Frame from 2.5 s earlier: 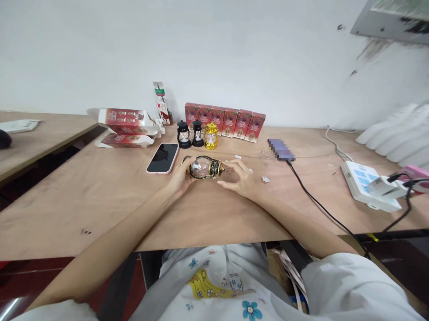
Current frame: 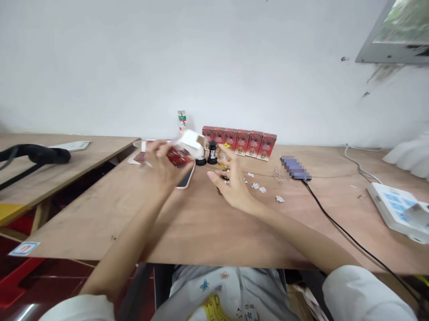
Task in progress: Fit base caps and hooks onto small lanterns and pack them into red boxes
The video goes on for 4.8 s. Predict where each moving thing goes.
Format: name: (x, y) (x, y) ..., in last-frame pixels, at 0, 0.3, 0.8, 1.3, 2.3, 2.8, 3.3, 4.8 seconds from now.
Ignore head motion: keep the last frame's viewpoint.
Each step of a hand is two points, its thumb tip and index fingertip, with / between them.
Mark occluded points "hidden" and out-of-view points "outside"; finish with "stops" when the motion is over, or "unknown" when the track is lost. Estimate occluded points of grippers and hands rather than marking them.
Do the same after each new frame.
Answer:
red lantern box: (180, 152) (213, 166) (212, 182) (213, 181) (212, 186) (205, 187) (204, 185) (212, 180)
left hand: (192, 160)/(170, 143) (222, 182)/(210, 170) (220, 196)/(221, 183) (218, 194)/(218, 179) (222, 195)/(223, 181) (223, 195)/(223, 186) (225, 197)/(225, 188) unknown
right hand: (210, 177)/(218, 150) (224, 180)/(233, 164) (231, 193)/(231, 197) (236, 189)/(230, 184) (233, 187)/(233, 179) (226, 194)/(225, 188) (226, 192)/(228, 184) (223, 211)/(224, 180)

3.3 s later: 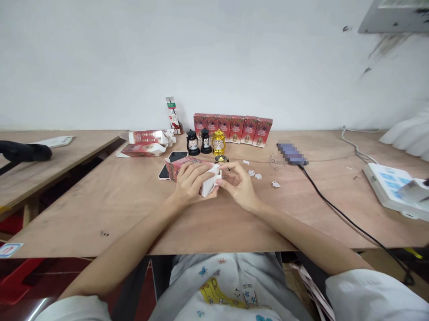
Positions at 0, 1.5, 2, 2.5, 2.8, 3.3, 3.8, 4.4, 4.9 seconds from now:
bronze mini lantern: (221, 163) (221, 163) (221, 163) (213, 167) (227, 147) (216, 141) (209, 155) hidden hidden
red lantern box: (194, 174) (202, 167) (195, 157) (179, 149) (201, 164) (211, 174) stops
right hand: (217, 180)/(221, 171) (215, 200)/(214, 166) (219, 186)/(212, 177) (211, 172)/(219, 145) (229, 148)/(240, 126) (217, 140)/(229, 112) (211, 162)/(212, 152) (221, 153)/(221, 134) (216, 154)/(204, 156)

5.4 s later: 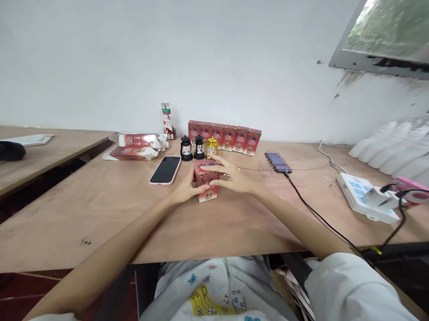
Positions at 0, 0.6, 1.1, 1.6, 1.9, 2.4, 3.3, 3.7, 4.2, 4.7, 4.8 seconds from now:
red lantern box: (206, 180) (272, 138) (264, 143) stops
gold mini lantern: (212, 147) (212, 147) (212, 147) (212, 147) (212, 147) (212, 147) (212, 147) (226, 148) (217, 177) (215, 183) (215, 183)
left hand: (211, 184)/(206, 162) (209, 191)/(206, 175) (210, 191)/(207, 176) (210, 191)/(206, 176) (210, 190)/(207, 176) (209, 189)/(210, 183) (213, 153)/(223, 150) (217, 149)/(220, 149) (213, 186)/(212, 172) (214, 190)/(215, 176) (214, 190)/(215, 176)
right hand: (210, 183)/(202, 170) (269, 142)/(277, 126) (264, 142)/(267, 132) (267, 142)/(272, 126) (242, 173)/(232, 165) (228, 189)/(224, 191) (231, 186)/(227, 188) (233, 185)/(229, 187) (222, 188)/(221, 188) (220, 189)/(218, 190) (219, 189)/(218, 190)

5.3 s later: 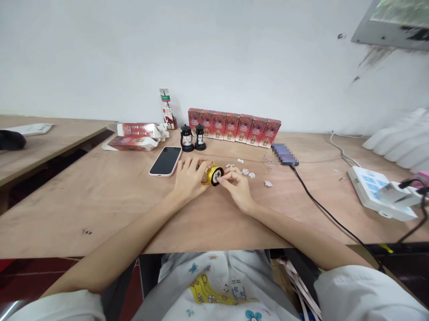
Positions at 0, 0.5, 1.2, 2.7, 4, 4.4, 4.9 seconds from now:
left hand: (211, 178)/(211, 164) (210, 178)/(213, 165) (210, 182)/(213, 168) (215, 184)/(219, 170) (218, 186)/(220, 173) (219, 186)/(219, 173) (214, 183)/(216, 171)
right hand: (217, 178)/(221, 182) (218, 178)/(219, 182) (233, 169)/(231, 170) (236, 169)/(235, 167) (220, 179)/(218, 183) (221, 180)/(217, 181) (218, 188)/(210, 179)

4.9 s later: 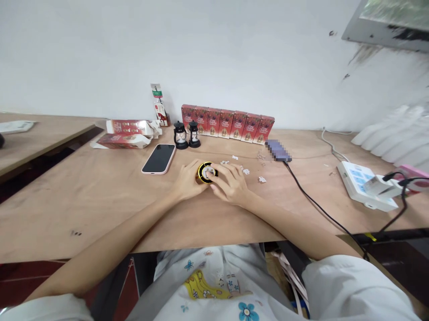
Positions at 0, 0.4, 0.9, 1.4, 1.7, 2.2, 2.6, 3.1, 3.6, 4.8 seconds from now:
white plastic base cap: hidden hidden hidden (220, 168) (214, 173) (213, 178) (215, 178) (214, 176) (215, 175) (210, 169)
left hand: (209, 180)/(211, 168) (206, 177)/(206, 165) (205, 175)/(205, 161) (207, 178)/(207, 167) (211, 180)/(212, 169) (213, 183)/(214, 171) (213, 184)/(215, 171) (212, 180)/(212, 165) (212, 178)/(212, 166) (202, 172)/(206, 161)
right hand: (212, 185)/(205, 177) (238, 164)/(233, 156) (234, 168)/(229, 168) (221, 168)/(219, 164) (217, 171)/(214, 172) (214, 175)/(215, 177) (214, 176)/(218, 171) (221, 177)/(215, 180) (223, 174)/(218, 175) (239, 162)/(235, 158)

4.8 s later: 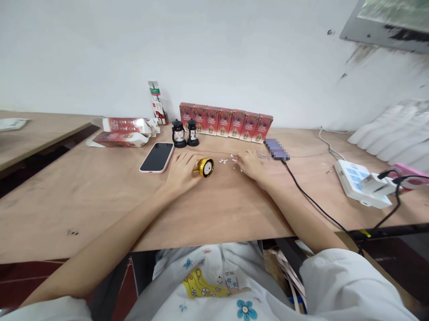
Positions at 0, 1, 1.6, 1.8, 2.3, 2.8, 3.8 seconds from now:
gold mini lantern: (202, 168) (204, 170) (204, 173) (205, 173) (203, 166) (184, 150) (180, 147)
left hand: (201, 171)/(205, 160) (209, 175)/(209, 163) (208, 175)/(209, 165) (209, 175)/(210, 165) (206, 173)/(206, 158) (184, 149)/(171, 140) (171, 147)/(174, 149)
right hand: (237, 161)/(233, 157) (218, 174)/(213, 175) (215, 176)/(212, 179) (214, 175)/(215, 177) (227, 161)/(226, 162) (247, 169)/(242, 163) (256, 160)/(253, 160)

